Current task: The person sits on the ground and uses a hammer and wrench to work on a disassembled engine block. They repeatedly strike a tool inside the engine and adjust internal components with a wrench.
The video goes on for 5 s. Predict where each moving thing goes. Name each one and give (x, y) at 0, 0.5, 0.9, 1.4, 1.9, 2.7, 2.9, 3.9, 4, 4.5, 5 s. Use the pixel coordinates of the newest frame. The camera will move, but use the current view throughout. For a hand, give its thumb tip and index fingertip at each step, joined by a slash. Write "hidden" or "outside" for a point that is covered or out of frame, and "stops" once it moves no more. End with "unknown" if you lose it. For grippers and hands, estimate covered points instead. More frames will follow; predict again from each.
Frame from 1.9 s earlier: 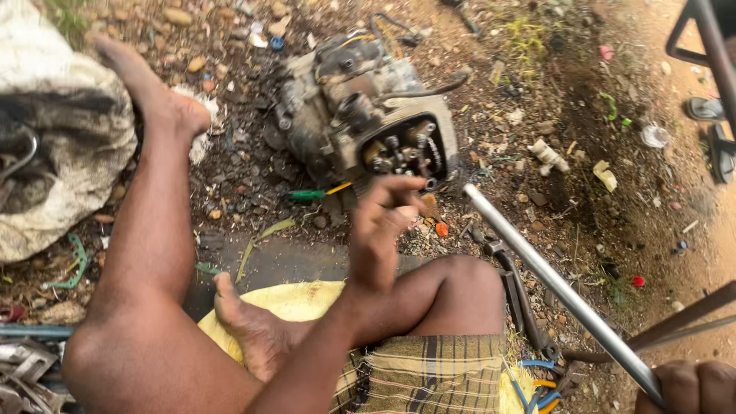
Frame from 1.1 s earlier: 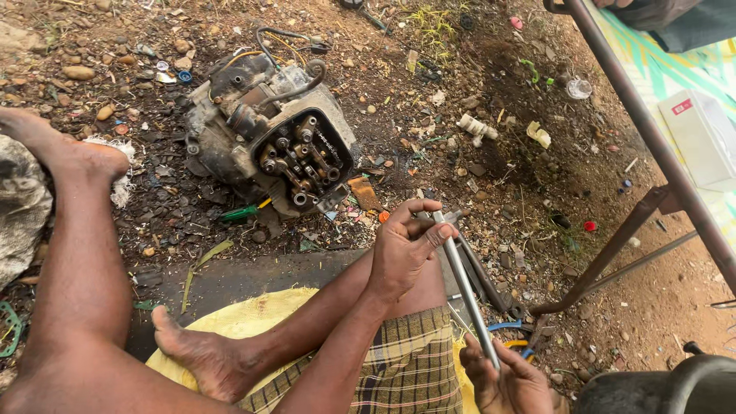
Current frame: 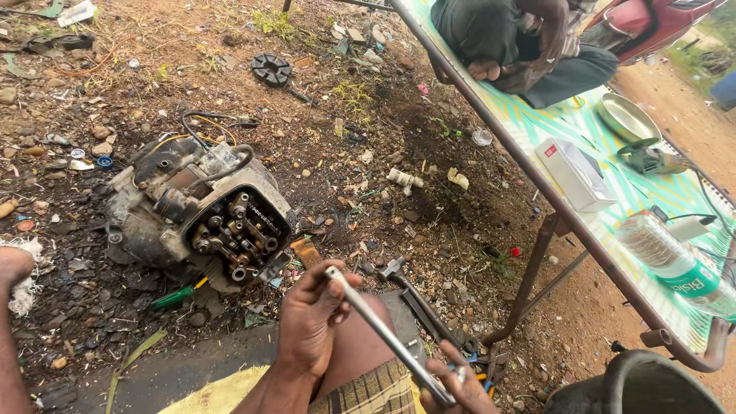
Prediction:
L-shaped steel socket wrench handle: (389, 338) (408, 332) (381, 340) (379, 325) (297, 324) (214, 303) (175, 274) (198, 256) (247, 296) (243, 286) (261, 273)
small steel socket: hidden (272, 307) (279, 316) hidden hidden (143, 254) (148, 258) (181, 249) (169, 251) (158, 261) (166, 260)
left hand: (337, 282)/(343, 270) (257, 289)/(264, 278) (276, 326)/(270, 274) (276, 319)/(275, 278) (249, 260)/(206, 245) (249, 280)/(219, 246) (279, 281)/(272, 285) (268, 242)/(250, 281) (255, 240)/(248, 280) (260, 247)/(257, 276) (272, 228)/(276, 257)
right hand: (455, 374)/(441, 353) (471, 348)/(476, 325) (463, 348)/(468, 323) (446, 319)/(442, 276) (375, 407)/(360, 396) outside/(145, 403) outside/(118, 378) (255, 388)/(255, 357) (245, 370)/(242, 369) (201, 373)/(210, 346) (228, 338)/(237, 314)

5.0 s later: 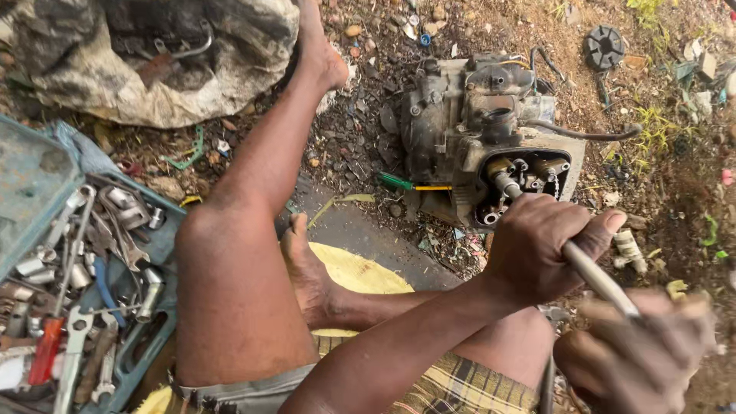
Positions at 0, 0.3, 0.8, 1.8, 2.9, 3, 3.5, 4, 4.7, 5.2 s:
L-shaped steel socket wrench handle: (584, 268) (574, 260) (585, 275) (531, 205) (604, 299) (606, 319) (587, 311) (590, 309) (580, 303) (568, 321)
small steel socket: (506, 184) (505, 183) (507, 183) (513, 187) (519, 189) (519, 192) (518, 191) stops
left hand: (604, 232)/(563, 251) (615, 256)/(575, 247) (622, 245)/(579, 261) (626, 248)/(590, 251) (634, 261)/(585, 274) (631, 291)/(599, 280) (617, 281)/(574, 286) (623, 269)/(573, 280) (605, 259)/(559, 276) (607, 277)/(561, 286)
right hand: (549, 304)/(582, 296) (578, 271)/(576, 260) (539, 339)/(563, 317) (546, 320)/(537, 306) outside outside/(710, 283) (676, 320)/(677, 310) (650, 305)/(641, 287) (608, 340)/(612, 320) (543, 395)/(550, 382)

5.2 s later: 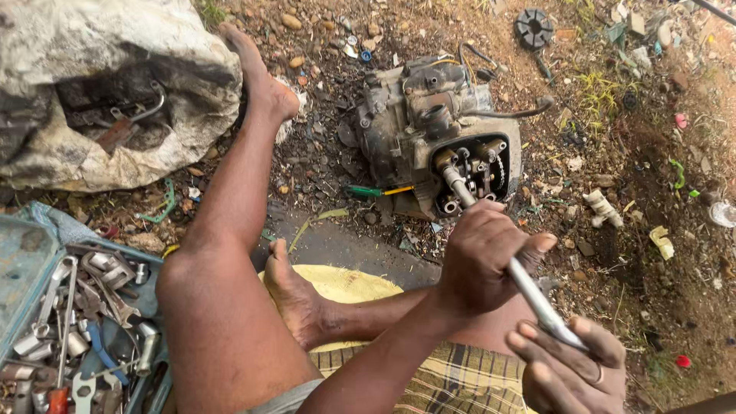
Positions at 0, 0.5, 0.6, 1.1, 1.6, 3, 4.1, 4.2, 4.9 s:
L-shaped steel socket wrench handle: (524, 283) (488, 278) (497, 279) (270, 290) (257, 266) (138, 278) (153, 279) (201, 271) (501, 277)
small steel socket: (452, 177) (414, 199) (407, 203) (376, 221) (378, 232) (265, 204) (266, 204) (282, 205) (494, 174)
left hand: (546, 236)/(516, 253) (483, 186)/(468, 172) (485, 187)/(473, 179) (346, 222)/(364, 216) (330, 226)/(354, 229) (207, 217)/(239, 215) (229, 202)/(257, 201) (259, 207)/(279, 202) (519, 205)/(508, 189)
right hand: (516, 357)/(520, 343) (482, 238)/(484, 227) (481, 225)/(485, 212) (443, 185)/(448, 180) (431, 221)/(416, 219) (318, 266)/(323, 259) (196, 62)/(202, 26) (269, 144)/(268, 128) (485, 352)/(503, 335)

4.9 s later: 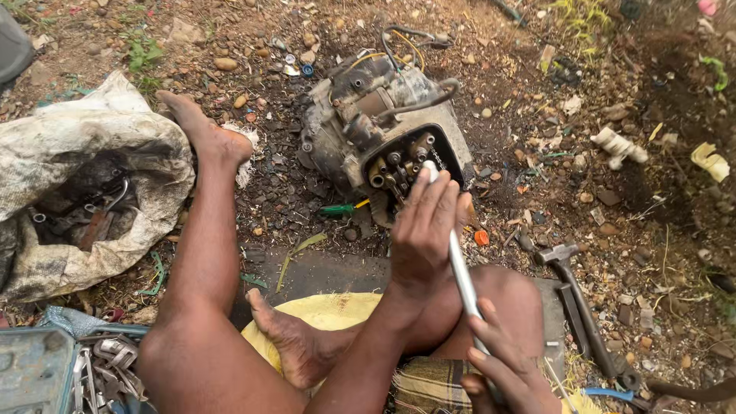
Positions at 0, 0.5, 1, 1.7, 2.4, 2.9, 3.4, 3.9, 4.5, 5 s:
L-shaped steel socket wrench handle: (463, 282) (453, 242) (528, 233) (520, 225) (444, 177) (538, 215) (543, 240) (555, 226) (432, 179) (520, 223)
small steel socket: (430, 170) (420, 167) (406, 162) (400, 169) (413, 165) (410, 167) (410, 168) (418, 164) (412, 169) (407, 172)
left hand: (468, 195)/(453, 180) (486, 215)/(482, 198) (573, 214)/(559, 214) (589, 214)/(546, 199) (588, 183)/(548, 196) (587, 198)/(544, 195) (570, 202)/(547, 204) (579, 185)/(548, 207) (564, 197)/(543, 195) (552, 191)/(524, 195)
right hand: (463, 367)/(476, 347) (430, 348)/(439, 275) (501, 269)/(486, 218) (557, 224)/(545, 164) (507, 283)/(474, 256) (547, 245)/(526, 223) (578, 194)/(587, 139) (614, 165)/(599, 120) (506, 292)/(494, 243) (488, 245)/(473, 210)

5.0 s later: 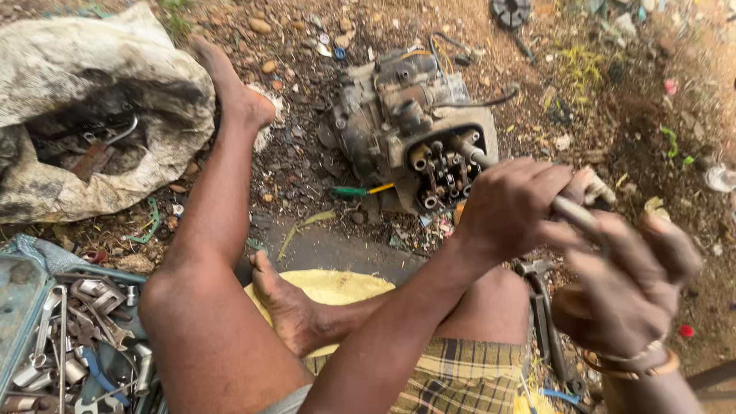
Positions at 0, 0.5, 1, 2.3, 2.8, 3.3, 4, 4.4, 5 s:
L-shaped steel socket wrench handle: (569, 210) (556, 230) (493, 241) (4, 195) (346, 334) outside (526, 412) (540, 367) hidden
small steel socket: (473, 154) (469, 153) hidden (77, 135) (378, 238) (532, 314) (520, 324) (524, 323) hidden
left hand: (584, 194)/(555, 196) (569, 183)/(537, 202) (495, 157)/(486, 155) (28, 132)/(73, 140) (379, 282)/(381, 258) (541, 385)/(578, 350) (390, 365)/(395, 332) (371, 291)/(370, 265) (378, 149)/(365, 138)
right hand: (570, 213)/(562, 182) (642, 262)/(680, 221) (589, 297)/(616, 256) (401, 270)/(387, 265) (395, 290)/(361, 284) (528, 358)/(504, 333) (514, 341)/(510, 342) (540, 294)/(546, 292) (424, 112)/(461, 136)

